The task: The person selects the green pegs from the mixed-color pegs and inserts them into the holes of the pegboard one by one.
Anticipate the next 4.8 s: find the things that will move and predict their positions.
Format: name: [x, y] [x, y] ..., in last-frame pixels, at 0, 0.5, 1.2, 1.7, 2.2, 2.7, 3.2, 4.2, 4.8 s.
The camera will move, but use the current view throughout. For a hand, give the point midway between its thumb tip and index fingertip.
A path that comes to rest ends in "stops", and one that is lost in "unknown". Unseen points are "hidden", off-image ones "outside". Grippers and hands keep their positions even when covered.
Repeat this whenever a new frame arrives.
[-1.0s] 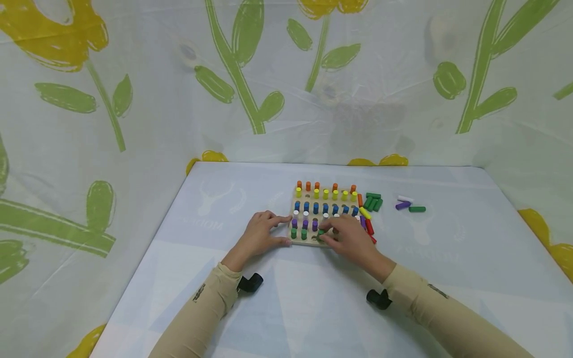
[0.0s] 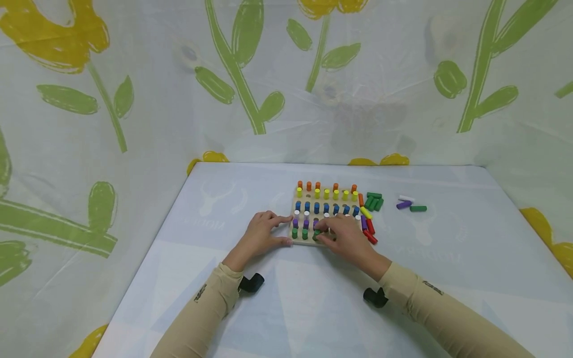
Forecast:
right hand: [314, 236] [317, 236] [330, 232] [336, 232] [350, 226] [357, 224] [370, 217] [377, 207] [375, 206]

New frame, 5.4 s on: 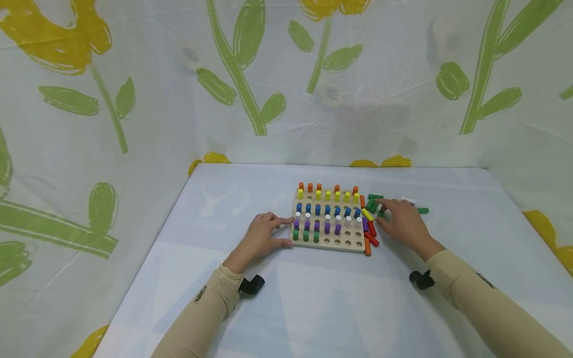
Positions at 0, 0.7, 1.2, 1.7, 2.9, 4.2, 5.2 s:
green peg: [381, 212] [384, 218] [386, 217] [384, 218] [379, 220] [352, 232] [333, 237]
right hand: [377, 212] [381, 211] [381, 217] [383, 221] [375, 223] [349, 235] [329, 239]

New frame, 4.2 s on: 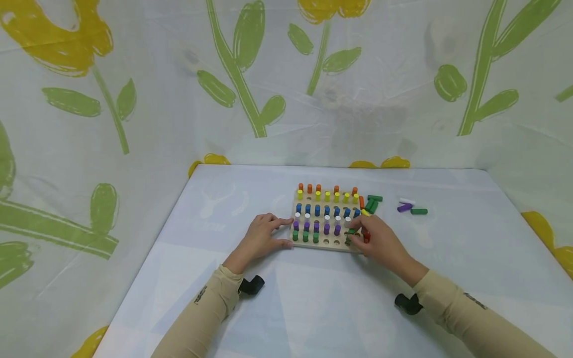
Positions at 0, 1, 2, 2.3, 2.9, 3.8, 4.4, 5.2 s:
green peg: [351, 233] [333, 237] [327, 239] stops
right hand: [349, 235] [329, 239] [335, 241] [342, 240] [357, 233] [373, 220] [375, 214] [374, 208]

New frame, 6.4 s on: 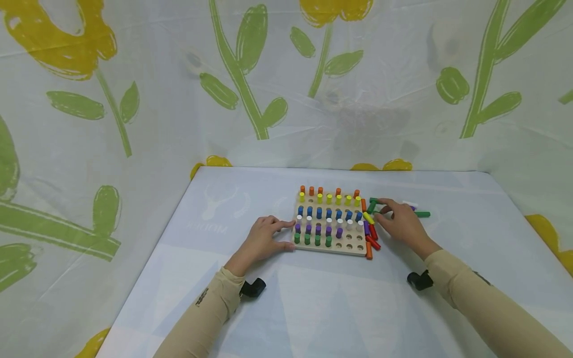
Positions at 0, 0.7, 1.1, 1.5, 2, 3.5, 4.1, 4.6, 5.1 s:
green peg: [378, 210] [380, 213] [381, 212] [381, 212] [382, 213] [376, 223] [365, 229] [356, 233] [346, 238]
right hand: [376, 210] [382, 207] [380, 210] [380, 214] [381, 214] [371, 226] [361, 231] [351, 236] [341, 241]

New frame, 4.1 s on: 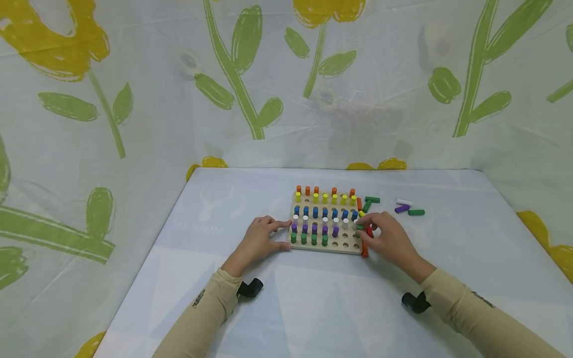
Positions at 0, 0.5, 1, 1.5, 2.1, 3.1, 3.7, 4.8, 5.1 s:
green peg: [361, 228] [352, 232] [342, 237] [338, 238] stops
right hand: [357, 230] [347, 235] [337, 240] [334, 242] [339, 241] [355, 232] [366, 221] [369, 207] [368, 205]

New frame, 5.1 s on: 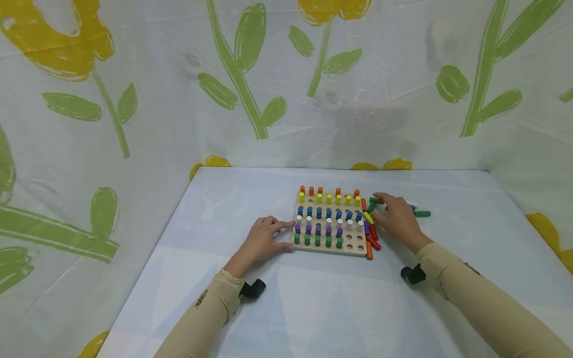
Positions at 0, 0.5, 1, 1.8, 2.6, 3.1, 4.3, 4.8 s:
right hand: [373, 206] [370, 206] [371, 206] [378, 206] [375, 210] [375, 212] [374, 216] [371, 219]

